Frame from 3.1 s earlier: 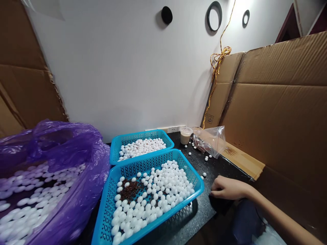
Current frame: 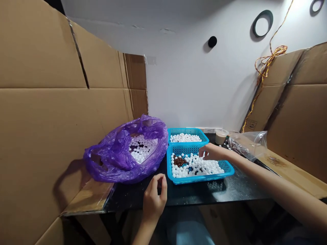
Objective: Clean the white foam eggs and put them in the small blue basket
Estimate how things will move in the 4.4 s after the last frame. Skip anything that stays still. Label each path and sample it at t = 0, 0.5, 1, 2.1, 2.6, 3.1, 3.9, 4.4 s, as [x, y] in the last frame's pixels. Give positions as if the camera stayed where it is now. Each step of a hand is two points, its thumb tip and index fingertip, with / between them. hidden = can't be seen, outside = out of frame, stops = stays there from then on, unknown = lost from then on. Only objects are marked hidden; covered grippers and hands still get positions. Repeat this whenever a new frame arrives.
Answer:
white foam egg: hidden hidden hidden [202, 135] [200, 131] [199, 117] [197, 119] [196, 121]
right hand: [205, 158]/[200, 159] [187, 153]/[185, 155] [188, 152]/[186, 152] [204, 136]/[202, 137] [202, 132]/[200, 132] [201, 117]/[198, 116] [199, 119]/[197, 118] [198, 120]/[196, 120]

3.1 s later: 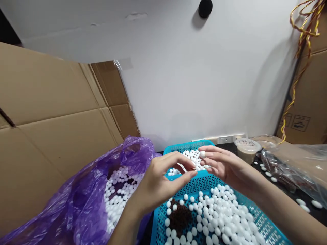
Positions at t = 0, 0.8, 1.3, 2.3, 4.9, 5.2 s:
white foam egg: [202, 154] [196, 163] [195, 167] [196, 176] hidden hidden
left hand: [193, 172]/[194, 170] [199, 179]/[185, 169] [198, 177]/[191, 165] [199, 185]/[201, 173] [187, 242]/[187, 236] [182, 197]/[188, 200]
right hand: [206, 157]/[200, 150] [200, 164]/[196, 161] [198, 166]/[195, 164] [197, 177]/[198, 170] [207, 163]/[203, 158] [206, 204]/[201, 204]

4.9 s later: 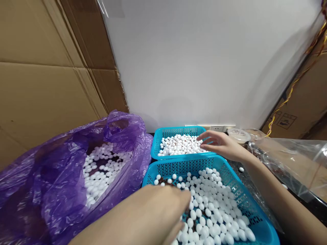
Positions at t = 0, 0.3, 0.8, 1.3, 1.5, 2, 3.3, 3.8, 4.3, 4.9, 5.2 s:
white foam egg: hidden hidden hidden hidden hidden [191, 172] [189, 159] [188, 161] [188, 162] [189, 164] [187, 158]
left hand: [175, 220]/[175, 215] [170, 178]/[175, 181] [174, 187]/[175, 189] [181, 185]/[181, 188] [185, 186]/[184, 187] [187, 169]/[187, 173] [184, 163]/[182, 161] [185, 163]/[178, 164] [185, 163]/[180, 163] [186, 164]/[179, 164] [184, 159]/[178, 162]
right hand: [202, 146]/[198, 141] [195, 185]/[190, 185] [209, 196]/[203, 193] [200, 201]/[197, 197] [198, 197]/[196, 191] [193, 175]/[191, 173] [191, 159]/[188, 158] [191, 161]/[187, 160] [190, 162]/[187, 161] [192, 165]/[188, 164] [190, 159]/[185, 157]

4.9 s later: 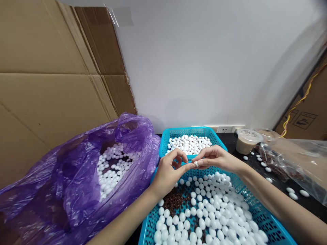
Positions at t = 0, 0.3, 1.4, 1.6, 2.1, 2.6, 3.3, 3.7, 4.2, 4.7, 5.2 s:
white foam egg: hidden hidden hidden hidden hidden hidden [198, 157] [198, 160] [199, 164] [203, 178] [202, 179]
left hand: [194, 163]/[187, 164] [191, 159]/[185, 161] [190, 188]/[195, 191] [190, 187]/[192, 191] [192, 185]/[192, 188] [191, 185]/[195, 185] [197, 174]/[201, 173] [197, 172]/[199, 171] [198, 173]/[199, 170] [204, 185]/[206, 173] [203, 185]/[206, 175]
right hand: [200, 165]/[195, 163] [198, 159]/[193, 156] [196, 175]/[196, 177] [197, 177]/[196, 178] [199, 181]/[199, 184] [205, 199]/[199, 191] [201, 161]/[200, 155] [201, 162]/[197, 160] [202, 166]/[198, 163] [206, 177]/[201, 176] [206, 180]/[200, 178]

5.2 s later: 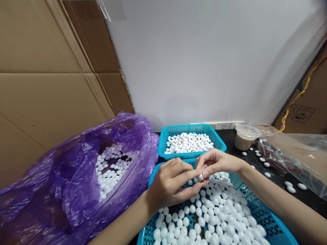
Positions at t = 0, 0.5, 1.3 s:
left hand: [201, 183]/[204, 173] [200, 181]/[202, 173] [196, 172]/[197, 159]
right hand: [204, 177]/[198, 176] [203, 176]/[197, 175] [198, 157]/[194, 156]

